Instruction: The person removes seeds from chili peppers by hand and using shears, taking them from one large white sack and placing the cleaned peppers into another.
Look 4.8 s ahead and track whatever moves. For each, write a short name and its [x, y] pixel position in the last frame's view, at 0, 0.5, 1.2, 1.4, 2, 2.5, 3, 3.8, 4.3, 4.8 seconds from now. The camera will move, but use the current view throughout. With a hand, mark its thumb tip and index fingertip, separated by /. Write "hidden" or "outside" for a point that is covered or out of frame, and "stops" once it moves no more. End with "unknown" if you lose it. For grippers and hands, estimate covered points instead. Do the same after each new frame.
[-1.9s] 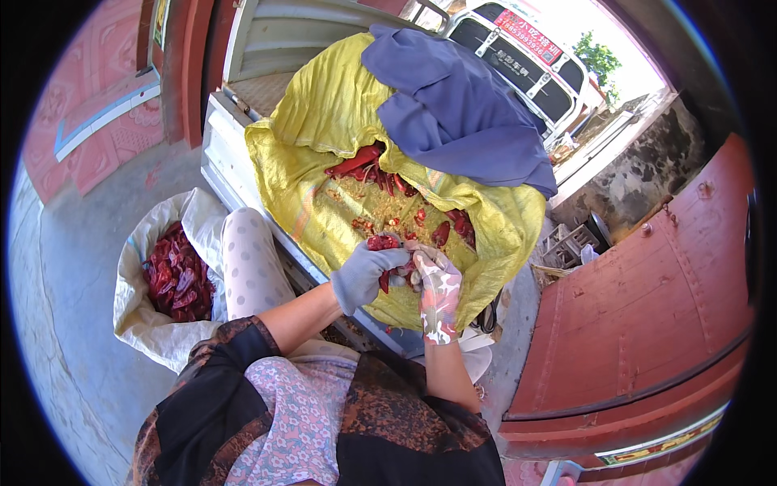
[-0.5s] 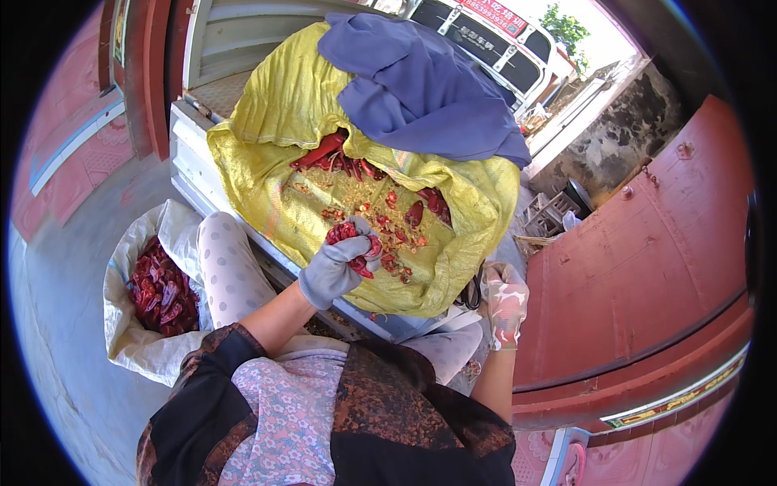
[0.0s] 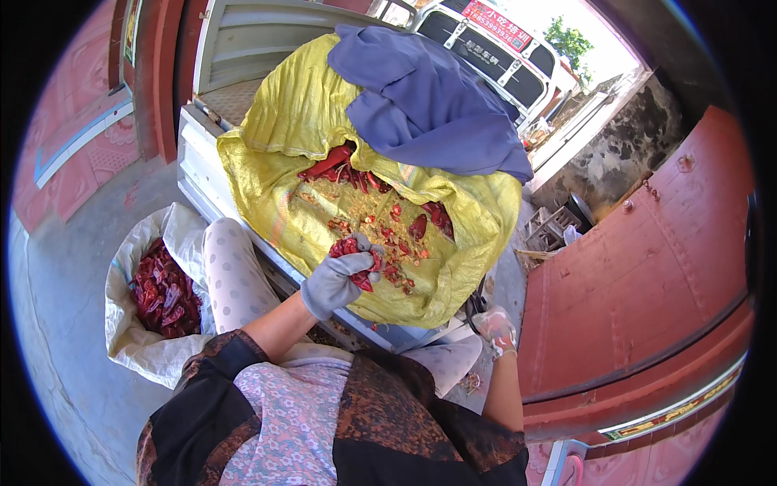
black-handled metal shears: [475, 311] [438, 318] [424, 308] [448, 319] [495, 328] [479, 306] [456, 296] stops
handful of dried red chili peppers: [357, 259] [360, 261] [365, 266] [367, 266] [312, 269] hidden hidden hidden hidden hidden
left hand: [367, 260]/[364, 244] [372, 263]/[370, 248] [381, 272]/[378, 258] [380, 270]/[375, 256] [320, 269]/[319, 256] [156, 284]/[155, 283] [140, 286]/[124, 293] [368, 272]/[367, 221] [382, 270]/[378, 259] [384, 267]/[386, 265]
right hand: [478, 321]/[483, 313] [419, 343]/[443, 314] [410, 331]/[435, 322] [435, 336]/[449, 331] [497, 334]/[503, 340] [481, 303]/[491, 309] [470, 255]/[466, 238] [409, 241]/[405, 221] [386, 256]/[385, 247] [395, 244]/[389, 244]

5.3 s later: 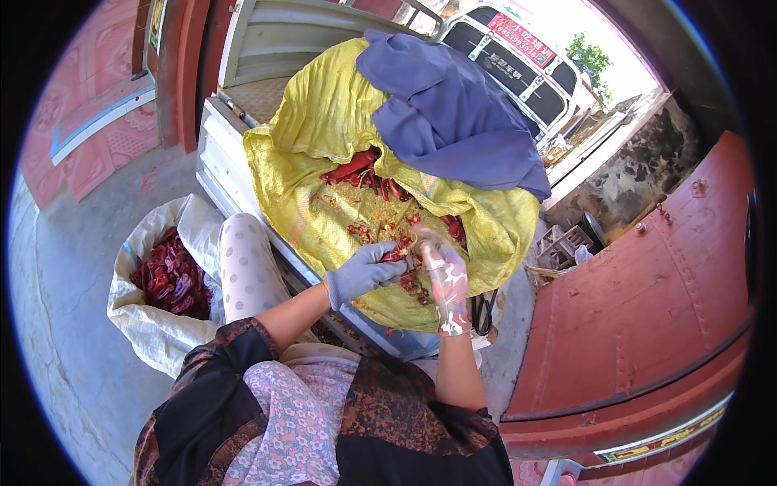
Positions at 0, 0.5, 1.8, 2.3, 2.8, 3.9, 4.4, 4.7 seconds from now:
handful of dried red chili peppers: [397, 252] [403, 261] [386, 274] [385, 276] [380, 280] [385, 282] [385, 274] [389, 257]
left hand: [404, 270]/[411, 264] [412, 270]/[403, 278] [398, 279]/[401, 284] [397, 280]/[403, 285] [391, 286]/[397, 290] [397, 285]/[403, 289] [398, 268]/[406, 278] [399, 248]/[410, 252]
right hand: [423, 246]/[420, 233] [424, 242]/[426, 239] [464, 225]/[472, 217] [470, 217]/[479, 209] [459, 209]/[469, 211] [457, 262]/[461, 241] [472, 241]/[470, 235] [469, 245]/[468, 236]

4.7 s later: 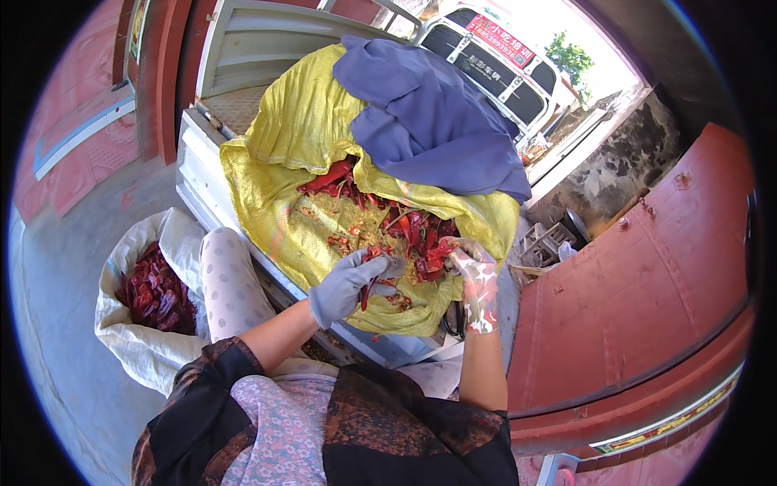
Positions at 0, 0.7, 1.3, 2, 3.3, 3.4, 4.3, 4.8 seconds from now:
black-handled metal shears: [454, 318] [454, 318] [487, 352] [410, 349] [388, 340] [387, 339] [407, 310] [410, 322]
handful of dried red chili peppers: [370, 267] [368, 270] [362, 269] [363, 266] [361, 277] [361, 275] [357, 289] [359, 295]
left hand: [380, 258]/[392, 262] [378, 272]/[387, 262] [368, 274]/[379, 262] [365, 279]/[377, 269] [367, 275]/[372, 270] [366, 273]/[370, 273] [363, 281]/[377, 275] [363, 289]/[375, 283]
right hand: [450, 252]/[449, 242] [467, 307]/[476, 298] [479, 357]/[483, 354] [455, 356]/[397, 365] [417, 354]/[374, 368] [410, 355]/[374, 364] [399, 339]/[432, 306] [407, 341]/[432, 326]

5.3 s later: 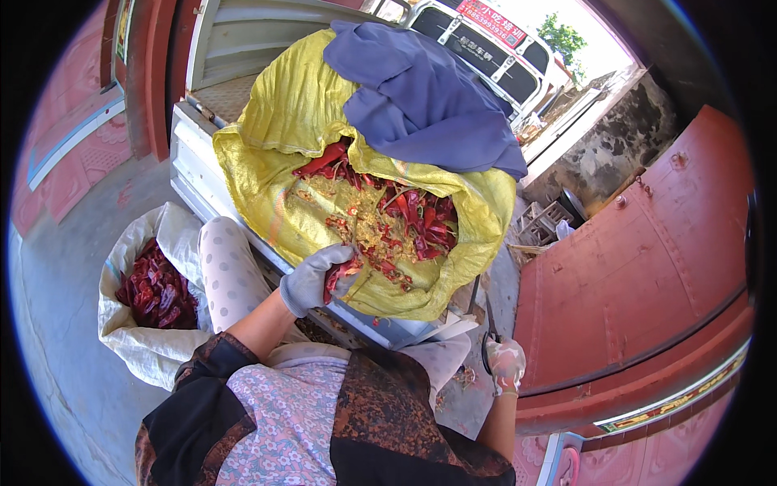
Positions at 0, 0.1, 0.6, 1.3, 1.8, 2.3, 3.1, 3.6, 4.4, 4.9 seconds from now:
black-handled metal shears: [490, 337] [481, 313] [457, 304] stops
handful of dried red chili peppers: [342, 272] [343, 276] [337, 279] [376, 251] [366, 248] [371, 263] [333, 249] [169, 248] hidden hidden
left hand: [343, 252]/[352, 263] [347, 253]/[353, 266] [343, 262]/[347, 257] [386, 249]/[390, 239] [384, 256]/[382, 239] [392, 279]/[398, 264] [342, 247]/[346, 243] [171, 236]/[171, 237] [157, 261]/[137, 250] [312, 261]/[316, 242]
right hand: [488, 337]/[498, 342] [479, 324]/[489, 331] [461, 260]/[471, 249] [402, 268]/[412, 258] [384, 274]/[393, 262] [386, 260]/[387, 253] [405, 257]/[402, 259] [391, 246]/[398, 242] [411, 219]/[427, 220] [438, 244]/[437, 243]

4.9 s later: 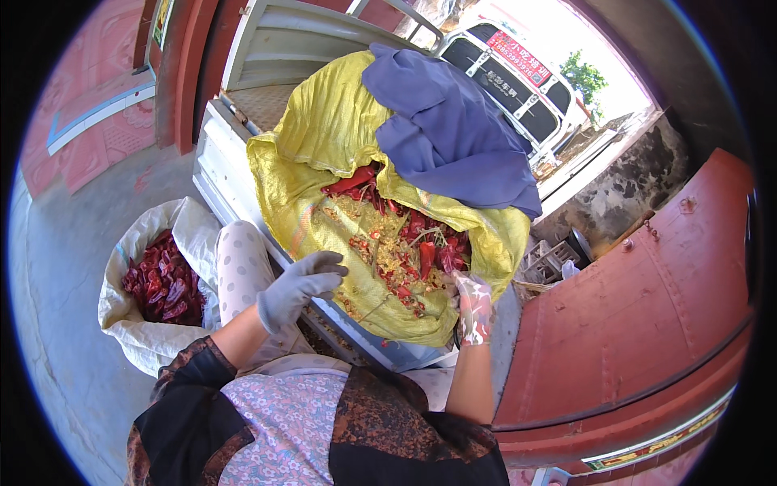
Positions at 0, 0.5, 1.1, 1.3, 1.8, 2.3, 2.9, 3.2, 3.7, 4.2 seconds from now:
handful of dried red chili peppers: [448, 262] [405, 275] [398, 283] [399, 286] [400, 291] [399, 293] [366, 259] [365, 264] [374, 258] [398, 272]
left hand: [336, 277]/[339, 260] [409, 283]/[412, 282] [405, 296]/[412, 288] [406, 302]/[405, 300] [405, 301]/[399, 308] [397, 297]/[394, 300] [375, 272]/[379, 269] [375, 274]/[376, 273] [382, 267]/[393, 259] [404, 289]/[416, 264]
right hand: [454, 275]/[452, 274] [398, 298]/[392, 299] [411, 290]/[412, 273] [411, 292]/[411, 278] [413, 286]/[412, 281] [438, 281]/[427, 277] [426, 285]/[434, 272] [420, 279]/[429, 270] [451, 272]/[448, 273] [436, 278]/[425, 268]

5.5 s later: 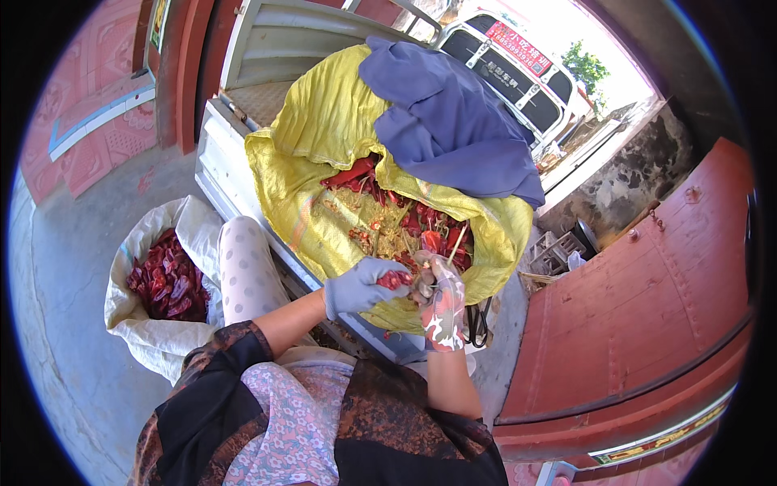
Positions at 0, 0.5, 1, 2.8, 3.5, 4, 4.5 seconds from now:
black-handled metal shears: [476, 322] [476, 322] [476, 322] [476, 322] [476, 322] [468, 321] [497, 356]
handful of dried red chili peppers: [395, 279] [364, 248] [385, 255] [387, 275] [384, 270] [377, 259] [364, 251]
left hand: [402, 292]/[405, 285] [376, 263]/[375, 264] [397, 268]/[392, 264] [399, 286]/[398, 268] [406, 285]/[402, 279] [394, 278]/[402, 266] [372, 270]/[384, 268]
right hand: [431, 262]/[421, 260] [430, 256]/[442, 257] [398, 280]/[398, 281] [412, 261]/[418, 257] [428, 256]/[421, 260] [472, 318]/[482, 309] [483, 370]/[480, 364]

